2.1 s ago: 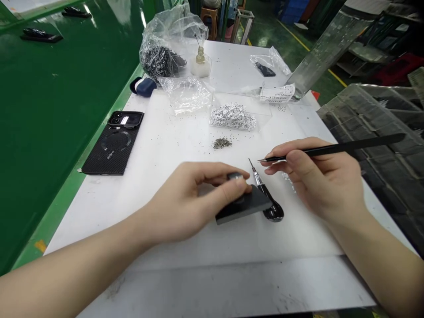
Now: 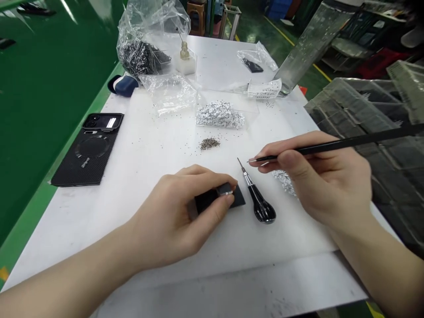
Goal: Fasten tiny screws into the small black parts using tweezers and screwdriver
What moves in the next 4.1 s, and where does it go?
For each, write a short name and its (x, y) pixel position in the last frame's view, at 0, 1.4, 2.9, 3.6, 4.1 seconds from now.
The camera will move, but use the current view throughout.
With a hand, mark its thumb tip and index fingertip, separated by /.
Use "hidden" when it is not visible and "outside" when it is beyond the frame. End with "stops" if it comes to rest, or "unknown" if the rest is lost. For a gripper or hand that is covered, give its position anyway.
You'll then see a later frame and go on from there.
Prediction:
black tweezers: (331, 146) (300, 200) (253, 140) (307, 166) (302, 185)
left hand: (232, 199)/(244, 191) (233, 204)/(242, 208) (231, 205)/(243, 195) (230, 203)/(242, 204) (231, 204)/(237, 210)
right hand: (277, 155)/(271, 153) (259, 206)/(250, 203) (222, 150)/(216, 147) (267, 186)/(260, 184) (258, 199)/(251, 195)

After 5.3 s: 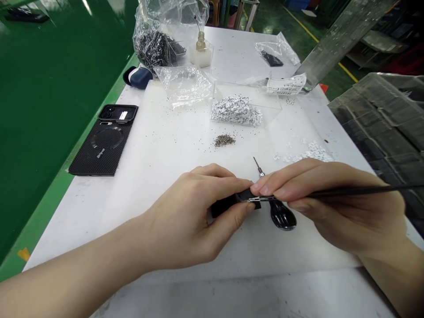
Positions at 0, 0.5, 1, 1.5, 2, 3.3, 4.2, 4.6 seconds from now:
black tweezers: (335, 192) (336, 190) (338, 191) (336, 189) (336, 187) (338, 189) (334, 185) (332, 183)

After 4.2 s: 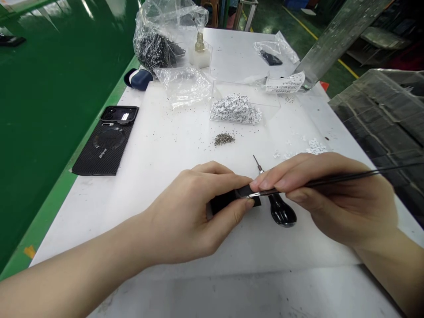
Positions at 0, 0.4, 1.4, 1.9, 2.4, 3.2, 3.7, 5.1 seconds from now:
black tweezers: (331, 178) (329, 176) (336, 188) (309, 128) (265, 126) (265, 123) (284, 107) (345, 191)
left hand: (248, 201)/(255, 206) (249, 202)/(254, 207) (250, 203)/(266, 199) (248, 203)/(263, 193) (247, 204)/(262, 197) (247, 204)/(264, 195) (248, 203)/(261, 196) (250, 199)/(266, 197)
right hand: (279, 195)/(280, 191) (281, 193)/(281, 187) (279, 200)/(277, 196) (249, 147)/(246, 144) (228, 143)/(225, 142) (228, 142)/(224, 141) (245, 121)/(241, 126) (285, 209)/(282, 195)

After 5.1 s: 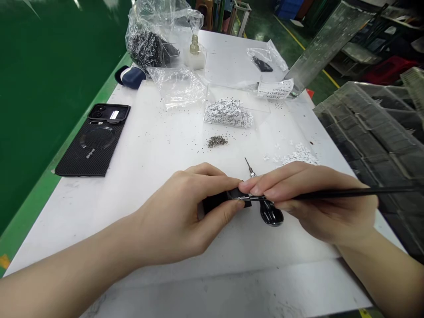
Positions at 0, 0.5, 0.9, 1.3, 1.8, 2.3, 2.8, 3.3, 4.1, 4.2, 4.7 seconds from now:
black tweezers: (325, 193) (324, 190) (329, 176) (327, 180) (329, 189) (326, 190) (326, 188) (329, 187) (325, 182) (334, 173) (323, 191)
left hand: (241, 201)/(256, 198) (240, 201)/(253, 203) (239, 201)/(256, 197) (235, 197)/(253, 191) (237, 199)/(251, 193) (236, 193)/(254, 190) (236, 195)/(253, 193) (235, 195)/(252, 192) (239, 198)/(248, 192) (238, 200)/(249, 192) (238, 202)/(250, 202)
right hand: (273, 210)/(271, 198) (276, 207)/(270, 196) (277, 198)/(274, 195) (277, 215)/(267, 210) (276, 213)/(267, 211) (273, 212)/(264, 211) (274, 212)/(267, 212) (274, 212)/(269, 213) (279, 210)/(271, 208) (285, 190)/(283, 190) (274, 201)/(271, 196)

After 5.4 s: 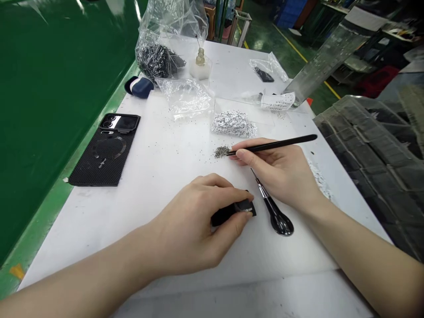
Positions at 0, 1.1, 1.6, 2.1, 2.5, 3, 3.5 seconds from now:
black tweezers: (272, 145) (270, 152) (287, 145) (360, 202) (345, 214) (339, 218) (335, 214)
left hand: (246, 213)/(258, 203) (246, 214)/(258, 209) (246, 213)/(259, 205) (247, 215)/(256, 210) stops
right hand: (238, 152)/(234, 150) (236, 158)/(230, 155) (249, 150)/(243, 148) (295, 211)/(290, 206) (281, 223)/(281, 215) (280, 225)/(277, 214) (283, 221)/(281, 214)

